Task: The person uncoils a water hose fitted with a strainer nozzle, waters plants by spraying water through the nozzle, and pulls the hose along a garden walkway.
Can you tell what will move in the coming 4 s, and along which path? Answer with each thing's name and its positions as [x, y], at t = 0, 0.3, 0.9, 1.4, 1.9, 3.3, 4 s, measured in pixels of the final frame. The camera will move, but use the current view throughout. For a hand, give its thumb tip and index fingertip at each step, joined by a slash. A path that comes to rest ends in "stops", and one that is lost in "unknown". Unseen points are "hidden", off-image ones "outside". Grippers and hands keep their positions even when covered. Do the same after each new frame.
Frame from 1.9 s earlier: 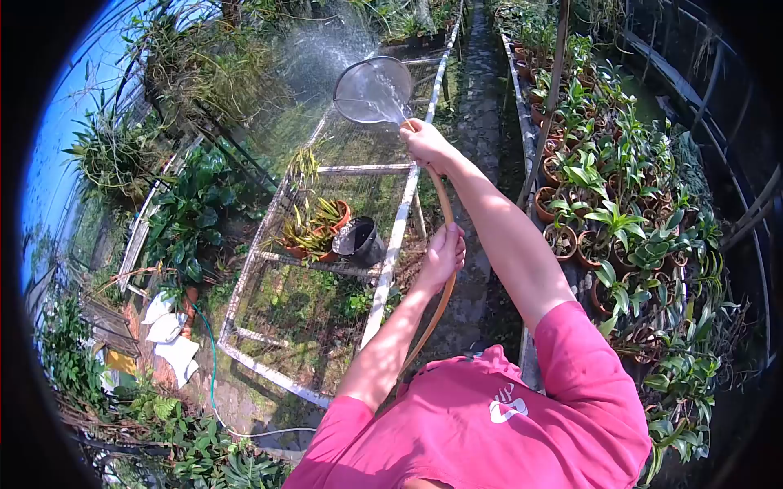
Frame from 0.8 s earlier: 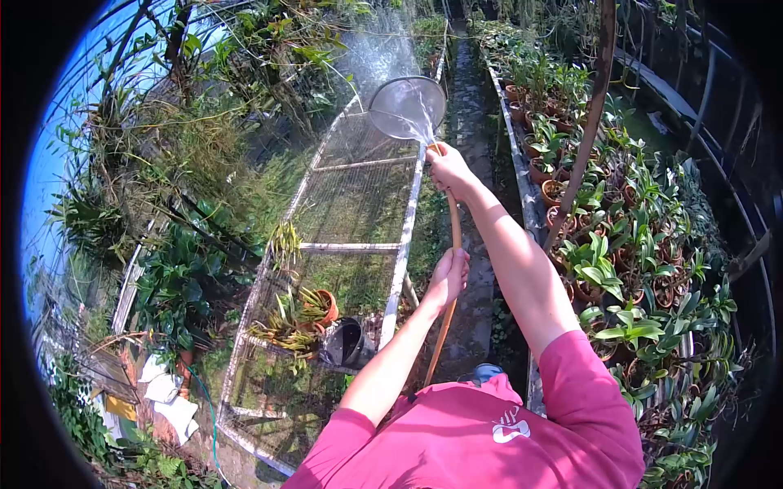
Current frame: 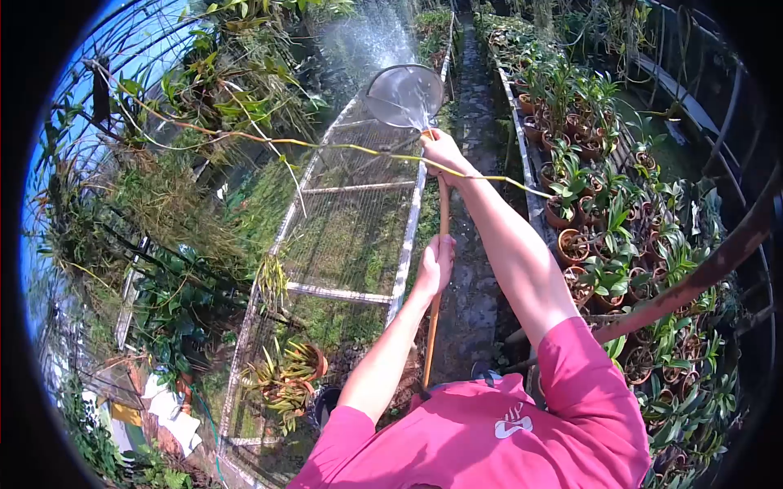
round metal strainer nozzle: [404, 97] [418, 85] [415, 59] [406, 71] [425, 62] [455, 14] [453, 15]
orange and cream garden hose: [436, 301] [447, 256] [431, 168] [417, 152] [430, 123] [458, 66] [445, 58]
left hand: [447, 235]/[454, 247] [455, 197]/[463, 209] [437, 129]/[441, 138] [418, 122]/[423, 130] [434, 102]/[437, 110] [461, 72]/[460, 81] [439, 44]/[443, 50]
right hand: [421, 137]/[418, 137] [431, 119]/[429, 122] [424, 82]/[422, 84] [411, 88]/[409, 90] [429, 76]/[429, 76] [458, 26]/[458, 26] [458, 21]/[459, 21]

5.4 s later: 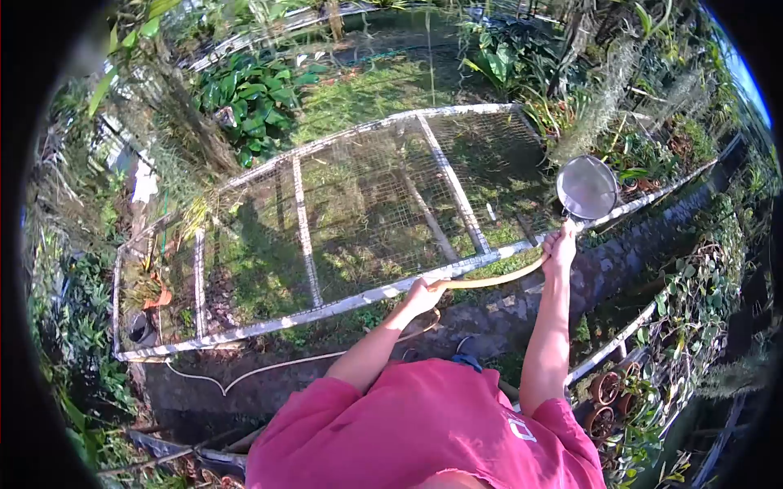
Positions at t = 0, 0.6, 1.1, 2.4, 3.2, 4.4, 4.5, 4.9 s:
round metal strainer nozzle: [587, 188] [505, 187] [523, 165] [525, 177] [496, 198] hidden hidden hidden
orange and cream garden hose: [450, 285] [424, 299] [470, 288] [462, 309] [306, 347] stops
left hand: [444, 287]/[446, 283] [406, 303]/[404, 300] [458, 278]/[450, 277] [473, 282]/[465, 280] [358, 370]/[362, 374] [286, 430]/[291, 433] [248, 428]/[255, 428] [192, 416]/[197, 418]
right hand: [567, 222]/[563, 226] [495, 221]/[489, 226] [500, 206]/[499, 206] [502, 252]/[512, 251] [400, 331]/[402, 331] [274, 350]/[283, 345] [245, 349]/[252, 350] [199, 373]/[205, 373]

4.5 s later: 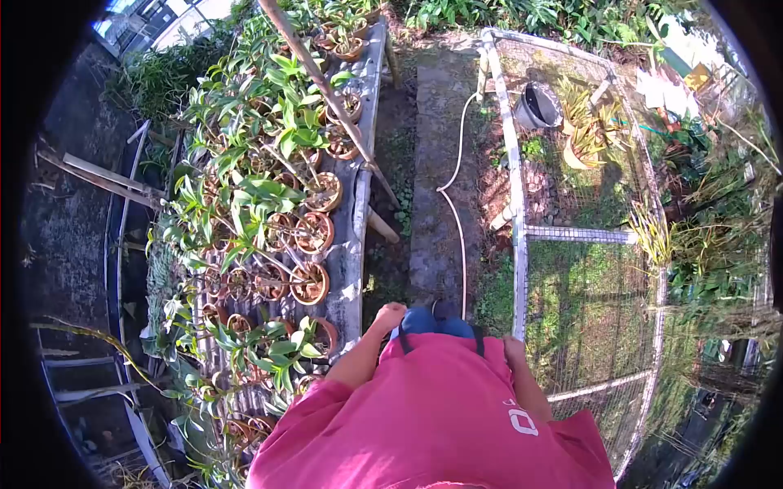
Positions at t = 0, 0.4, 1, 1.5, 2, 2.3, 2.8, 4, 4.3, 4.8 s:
left hand: [404, 307]/[403, 309] [425, 215]/[421, 217] [398, 167]/[395, 177] [409, 124]/[407, 130] [424, 34]/[425, 40] [419, 30]/[417, 35] [429, 6]/[427, 11] [462, 2]/[460, 5] [463, 9]/[461, 10] [445, 30]/[448, 34]
right hand: [503, 336]/[500, 340] [487, 244]/[484, 249] [495, 171]/[494, 179] unknown

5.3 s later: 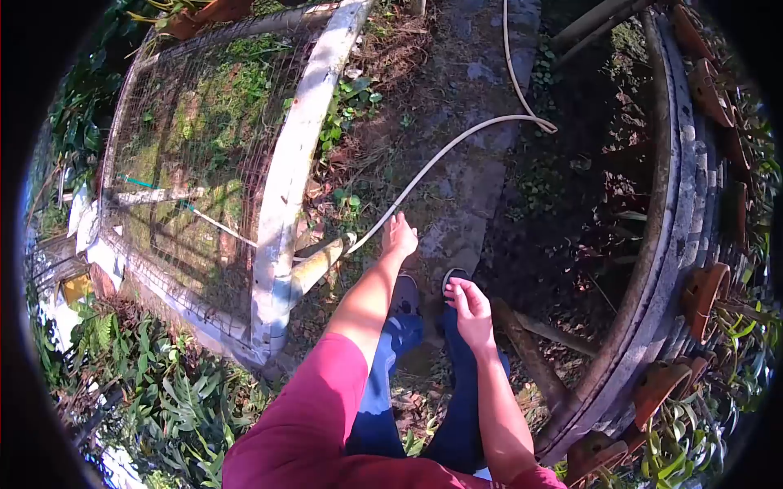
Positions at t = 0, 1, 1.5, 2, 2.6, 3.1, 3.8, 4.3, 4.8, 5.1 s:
orange and cream garden hose: [450, 147] [483, 145] [489, 140] [495, 147] [490, 19] outside outside hidden hidden outside
left hand: [413, 230]/[398, 212] [438, 205]/[437, 205] [437, 194]/[432, 182] [428, 214]/[432, 203] [384, 166]/[366, 144] outside/[464, 6] outside outside outside outside
right hand: [457, 288]/[450, 281] [458, 257]/[463, 246] [479, 234]/[488, 223] [465, 219]/[470, 224] [443, 92]/[439, 85] [394, 44]/[384, 33] outside unknown

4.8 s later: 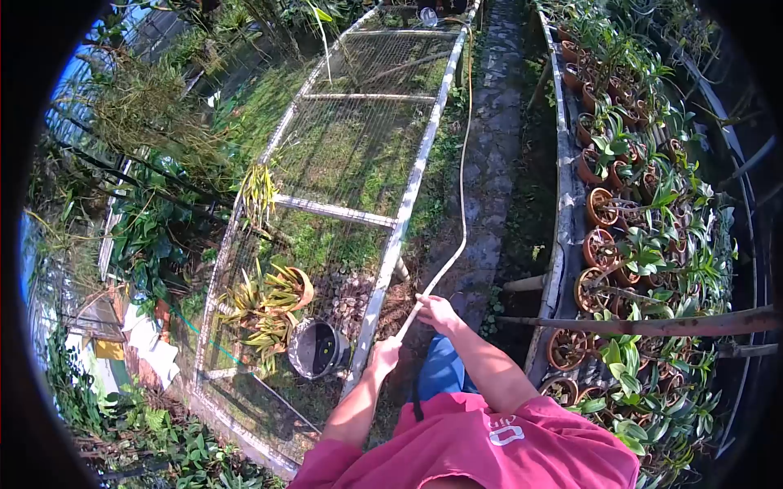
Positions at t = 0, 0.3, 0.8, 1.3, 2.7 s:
orange and cream garden hose: [418, 306] [423, 304] [413, 300] [435, 292] [485, 127]
left hand: [399, 343]/[397, 344] [394, 334]/[393, 338] [398, 334]/[392, 340] [422, 318]/[420, 323] [429, 190]/[432, 195]
right hand: [418, 295]/[419, 295] [420, 268]/[426, 271] [422, 281]/[429, 298] [441, 265]/[442, 267] [532, 159]/[530, 167]

